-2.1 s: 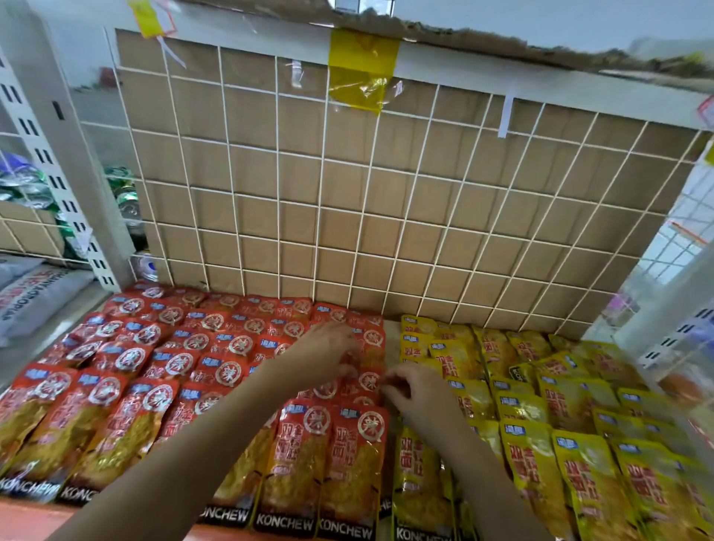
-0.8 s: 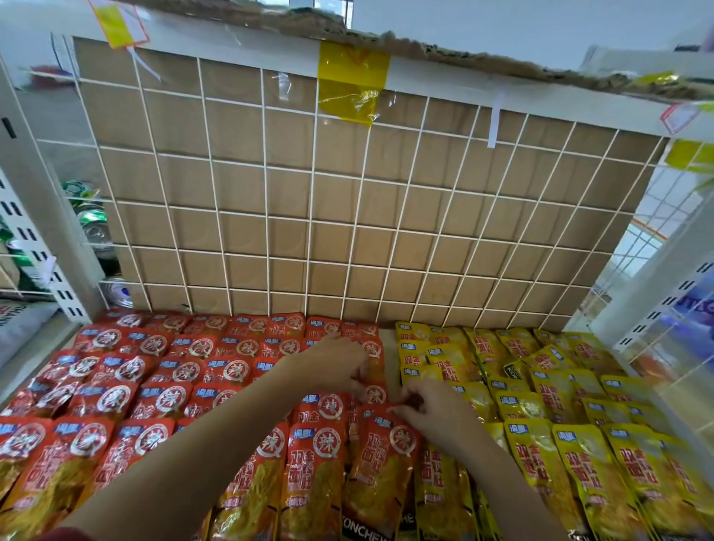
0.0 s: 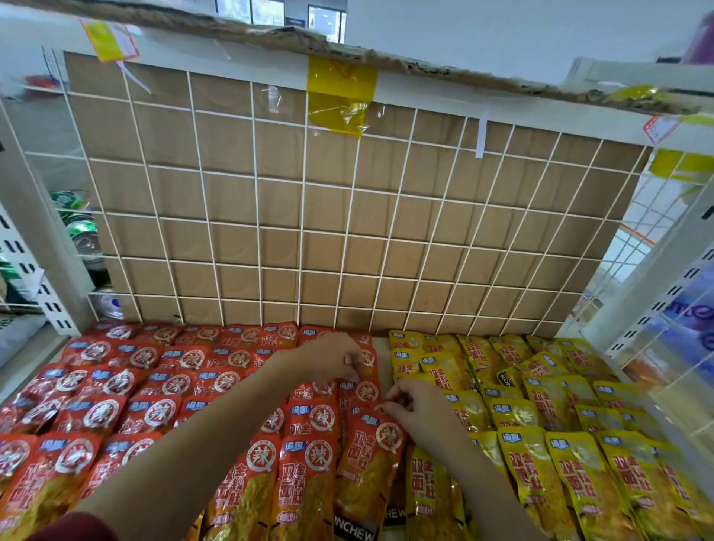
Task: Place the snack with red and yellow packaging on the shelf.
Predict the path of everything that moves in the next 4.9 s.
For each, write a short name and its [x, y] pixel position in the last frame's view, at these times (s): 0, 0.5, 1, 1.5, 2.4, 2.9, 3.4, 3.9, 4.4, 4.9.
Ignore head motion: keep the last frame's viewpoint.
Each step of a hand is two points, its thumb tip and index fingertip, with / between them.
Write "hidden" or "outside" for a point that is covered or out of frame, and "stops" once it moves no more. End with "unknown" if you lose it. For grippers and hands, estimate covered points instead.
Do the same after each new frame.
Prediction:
red and yellow snack packet: [368, 474] [360, 465] [357, 464] [358, 467] [368, 479] [367, 502] [368, 501] [362, 500] stops
left hand: [359, 375]/[359, 371] [352, 355]/[359, 359] [360, 371]/[358, 364] [360, 367]/[358, 363] [354, 397]/[363, 380] [353, 390]/[368, 383] [353, 392]/[369, 387] [328, 363]/[343, 342] [346, 455]/[338, 391] [336, 457]/[338, 387]
right hand: [378, 400]/[382, 402] [375, 393]/[377, 395] [375, 389]/[375, 392] [372, 391]/[373, 386] [384, 421]/[393, 421] [372, 439]/[381, 437] [374, 436]/[384, 434] [377, 423]/[384, 394] [346, 430]/[378, 375] [346, 431]/[368, 378]

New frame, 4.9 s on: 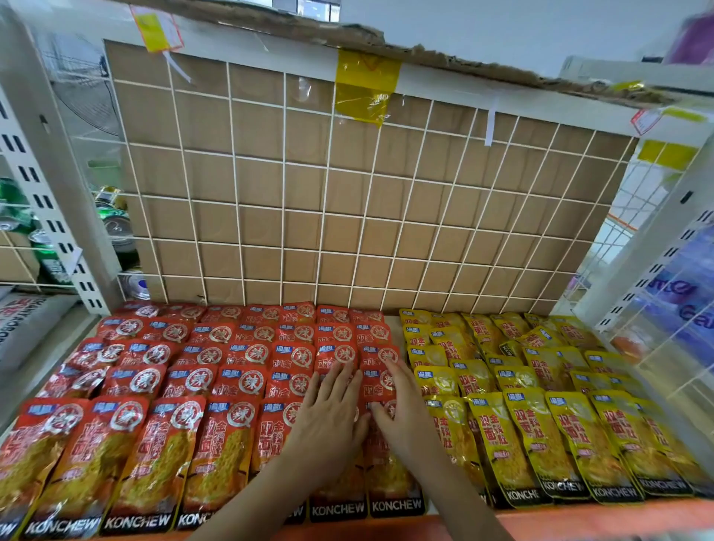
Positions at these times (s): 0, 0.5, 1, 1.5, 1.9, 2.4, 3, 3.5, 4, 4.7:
left hand: [367, 410]/[360, 356] [372, 390]/[362, 349] [372, 338]/[374, 328] [362, 336]/[367, 338] [359, 333]/[366, 336] [359, 332]/[366, 337] [410, 334]/[413, 319] [424, 337]/[420, 311] [409, 329]/[412, 312] [406, 318]/[410, 319]
right hand: [369, 394]/[387, 348] [374, 390]/[386, 345] [405, 378]/[404, 344] [394, 380]/[389, 346] [393, 382]/[388, 349] [394, 381]/[388, 348] [455, 347]/[448, 323] [448, 346]/[435, 318] [444, 338]/[435, 318] [436, 341]/[431, 337]

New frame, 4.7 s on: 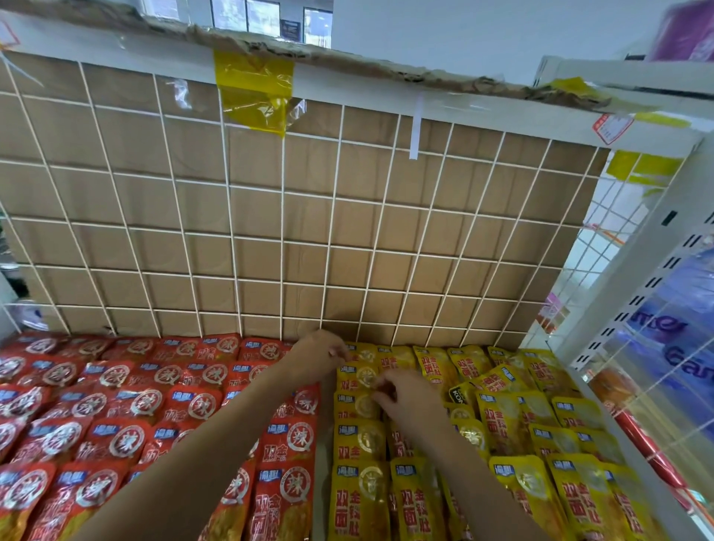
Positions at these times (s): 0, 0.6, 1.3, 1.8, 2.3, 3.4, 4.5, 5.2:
yellow snack packet: [359, 508] [359, 508] [359, 508] [359, 508] [359, 508] [359, 508] [360, 532] [363, 533]
left hand: [342, 355]/[348, 354] [345, 353]/[350, 353] [348, 381]/[350, 377] [348, 382]/[350, 379] [349, 382]/[351, 379] [345, 383]/[349, 379] [345, 416]/[354, 409] [346, 417]/[358, 412]
right hand: [371, 385]/[368, 378] [372, 379]/[370, 378] [373, 405]/[368, 400] [374, 411]/[366, 410] [372, 408]/[365, 407] [371, 408]/[365, 405] [363, 456]/[360, 446] [366, 449]/[359, 448]

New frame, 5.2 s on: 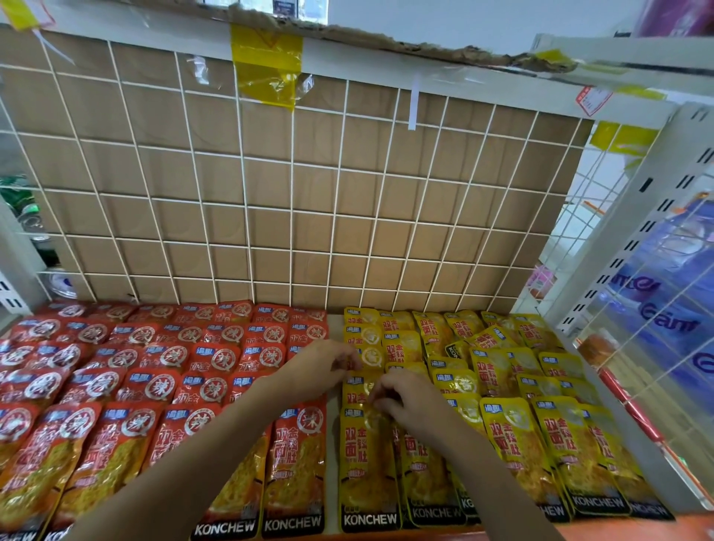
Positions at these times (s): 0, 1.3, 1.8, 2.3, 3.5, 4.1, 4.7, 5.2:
yellow snack packet: [427, 469] [427, 469] [427, 469] [427, 469] [422, 462] [435, 452] stops
left hand: [353, 368]/[363, 364] [391, 329]/[385, 326] [389, 326]/[381, 327] [393, 321]/[382, 325] [399, 368]/[399, 365] [407, 396]/[403, 381] [414, 419]/[410, 391] [410, 386]/[410, 378]
right hand: [371, 392]/[365, 393] [410, 367]/[414, 358] [419, 353]/[424, 351] [415, 343]/[421, 346] [410, 405]/[398, 392] [426, 384]/[431, 392] stops

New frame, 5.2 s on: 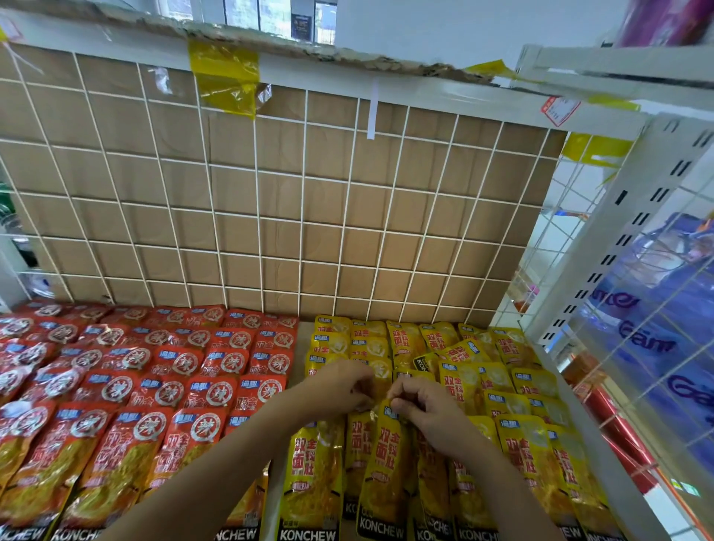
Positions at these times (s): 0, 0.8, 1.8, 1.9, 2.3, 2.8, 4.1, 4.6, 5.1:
yellow snack packet: [386, 469] [373, 474] [370, 476] [370, 476] [366, 457] stops
yellow snack packet: [460, 354] [460, 354] [460, 354] [460, 354] [460, 354] [460, 354] [460, 354] [455, 350] [431, 345]
left hand: [371, 396]/[372, 389] [345, 353]/[360, 357] [356, 374]/[367, 368] [356, 374]/[367, 368] [329, 390]/[333, 352] [344, 424]/[330, 373] [410, 344]/[411, 324] [410, 354]/[420, 332] [411, 334]/[418, 316]
right hand: [388, 398]/[387, 408] [373, 396]/[371, 388] [367, 400]/[371, 397] [366, 400]/[371, 396] [364, 403]/[368, 395] [364, 453]/[366, 386] [463, 363]/[463, 341] [472, 347]/[472, 336] [441, 327]/[432, 320]

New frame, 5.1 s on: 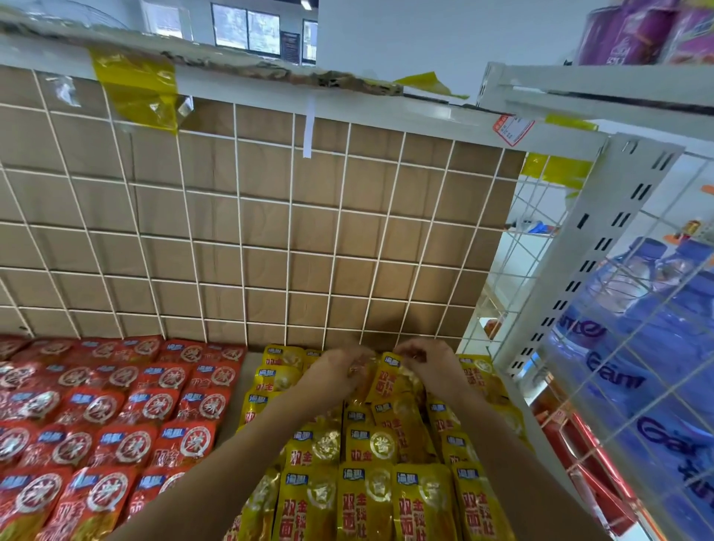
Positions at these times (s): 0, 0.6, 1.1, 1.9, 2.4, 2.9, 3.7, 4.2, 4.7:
yellow snack packet: [389, 379] [386, 381] [374, 383] stops
left hand: [366, 368]/[375, 348] [373, 361]/[388, 354] [363, 361]/[376, 358] [355, 358]/[363, 358] [356, 365]/[363, 364] [356, 367]/[363, 365] [366, 395]/[371, 384] stops
right hand: [400, 359]/[391, 352] [398, 399]/[408, 389] [429, 391]/[432, 385] [376, 407]/[381, 403] [379, 397]/[383, 397] [379, 388]/[382, 389] [375, 415]/[380, 418] [371, 437]/[380, 435] [375, 427]/[378, 427]

